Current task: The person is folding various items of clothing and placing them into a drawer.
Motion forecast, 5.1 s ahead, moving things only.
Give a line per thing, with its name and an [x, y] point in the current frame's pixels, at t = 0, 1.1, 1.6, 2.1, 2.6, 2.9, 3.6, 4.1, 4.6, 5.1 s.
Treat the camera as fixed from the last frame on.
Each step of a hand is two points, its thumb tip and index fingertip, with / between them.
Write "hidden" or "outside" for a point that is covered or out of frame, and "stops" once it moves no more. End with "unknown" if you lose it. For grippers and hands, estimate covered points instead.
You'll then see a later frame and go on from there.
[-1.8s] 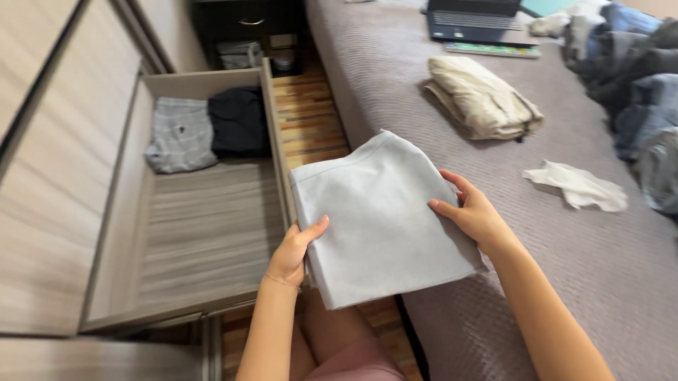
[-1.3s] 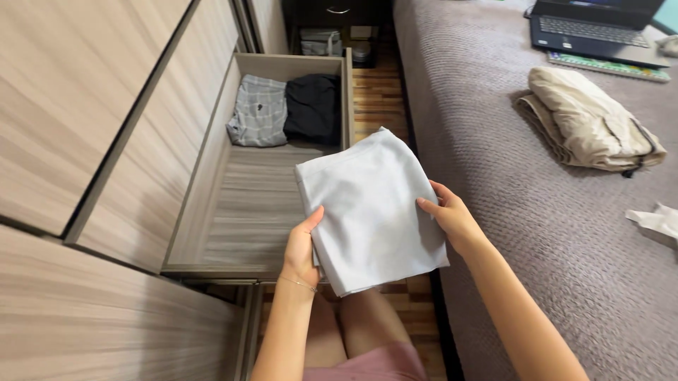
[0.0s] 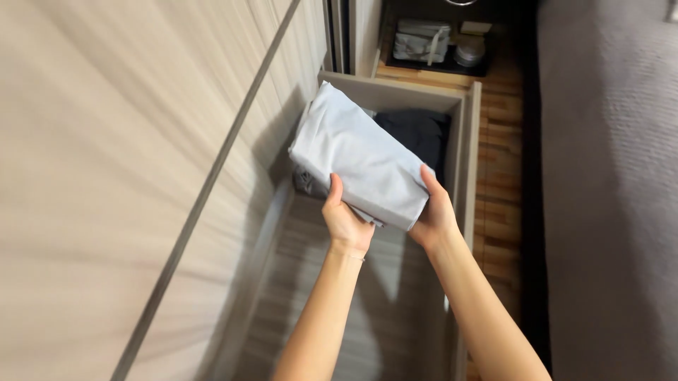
folded light gray garment: [360, 159] [344, 134] [348, 125] [353, 128] [370, 83] [340, 106] [338, 125] stops
left hand: [330, 174]/[356, 158] [310, 173]/[305, 176] [346, 121]/[336, 100] [333, 110]/[321, 104] [295, 129]/[301, 127] [313, 124]/[308, 116] [355, 129]/[347, 108] [336, 132]/[335, 115] [340, 129]/[340, 115] [347, 122]/[333, 105]
right hand: [425, 166]/[400, 165] [373, 136]/[379, 134] [373, 136]/[373, 134] [370, 140]/[368, 142] [377, 109]/[381, 99] [352, 118]/[350, 118] [355, 147]/[375, 134] [339, 130]/[346, 111] [328, 161]/[343, 134] [329, 172]/[345, 134]

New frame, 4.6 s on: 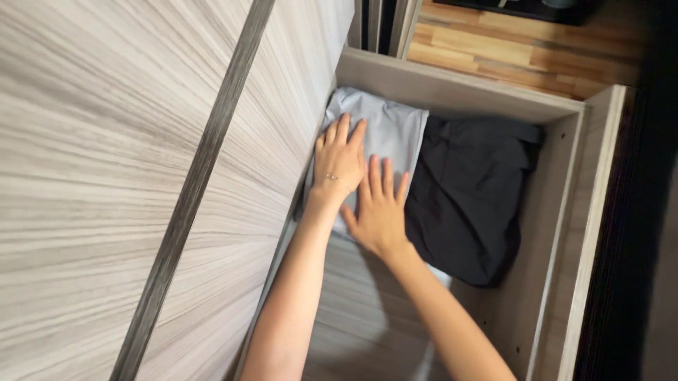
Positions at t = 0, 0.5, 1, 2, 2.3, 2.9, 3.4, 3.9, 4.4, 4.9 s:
folded light gray garment: [369, 161] [367, 160] [367, 164] [358, 218] stops
left hand: [362, 146]/[363, 121] [372, 129]/[354, 98] [360, 167]/[348, 136] [413, 340]/[400, 298] outside outside outside outside outside outside
right hand: [340, 207]/[365, 164] [340, 219]/[368, 163] [372, 193]/[384, 160] [431, 373]/[461, 325] outside outside outside outside outside outside

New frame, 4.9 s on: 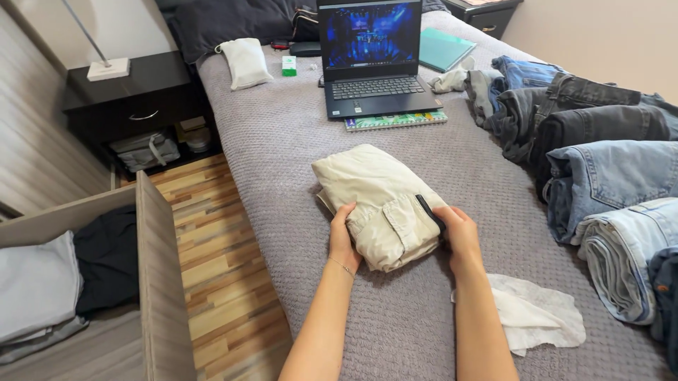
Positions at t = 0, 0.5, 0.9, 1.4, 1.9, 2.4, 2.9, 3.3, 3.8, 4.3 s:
folded cream cargo pants: [379, 206] [366, 239] [301, 316] outside outside outside [45, 286] [58, 259] [49, 269] [53, 266]
left hand: [351, 204]/[366, 200] [321, 237]/[344, 231] [234, 329]/[267, 306] outside outside outside [42, 293]/[0, 285] [46, 262]/[24, 244] [70, 255]/[63, 239] [68, 255]/[60, 239]
right hand: [437, 209]/[433, 211] [415, 220]/[403, 233] [339, 264]/[341, 259] [242, 325]/[250, 307] outside outside [72, 281]/[92, 268] [88, 261]/[120, 249] [67, 273]/[70, 249] [76, 274]/[80, 249]

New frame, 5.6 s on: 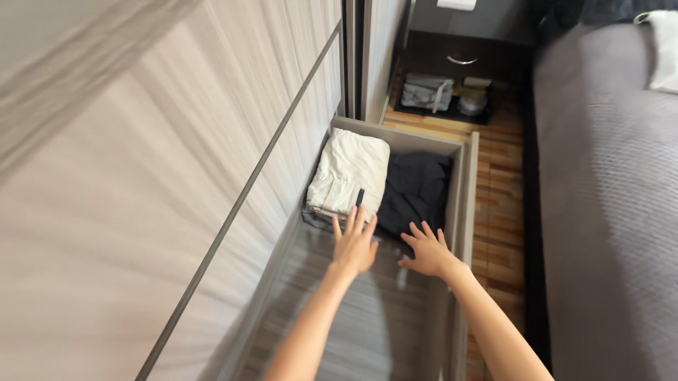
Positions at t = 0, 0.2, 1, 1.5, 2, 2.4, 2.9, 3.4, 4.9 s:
left hand: [376, 242]/[374, 213] [398, 283]/[395, 253] outside outside outside unknown
right hand: [401, 266]/[404, 233] [416, 293]/[418, 256] outside outside unknown

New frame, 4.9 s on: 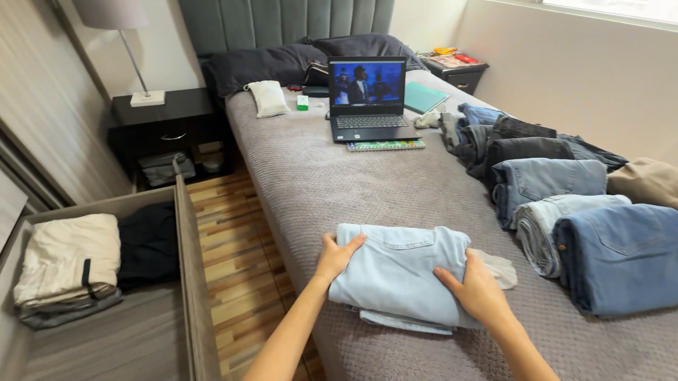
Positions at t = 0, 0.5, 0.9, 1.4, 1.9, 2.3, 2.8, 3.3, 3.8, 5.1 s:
folded light blue jeans: [403, 275] [421, 273] stops
folded medium blue jeans: [620, 257] [620, 257] [620, 257] [620, 257] [620, 257] [620, 257] [620, 257] [620, 257] [620, 257] outside
left hand: [363, 236]/[343, 243] [402, 329]/[405, 297] outside/[389, 362] [398, 346]/[394, 308] [414, 331]/[407, 292] [418, 341]/[414, 302] outside outside outside outside/[644, 218]
right hand: [437, 271]/[469, 250] [413, 294]/[424, 264] [396, 319]/[421, 282] [400, 328]/[416, 288] [412, 322]/[423, 283] [423, 323]/[434, 283] outside outside outside outside

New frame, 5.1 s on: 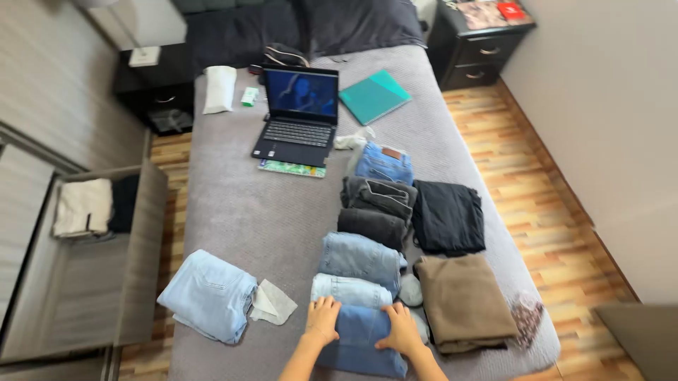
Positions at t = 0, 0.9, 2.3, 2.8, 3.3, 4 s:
folded medium blue jeans: [362, 339] [320, 335] [241, 226] stops
left hand: [338, 337]/[340, 304] [291, 359]/[296, 336] [211, 235]/[211, 220] [227, 253]/[225, 244] [314, 288]/[311, 267] [313, 303]/[323, 278]
right hand: [379, 348]/[382, 309] [346, 327]/[353, 293] [255, 244]/[281, 217] [264, 260]/[282, 232] [345, 272]/[364, 257] [370, 320]/[381, 288]

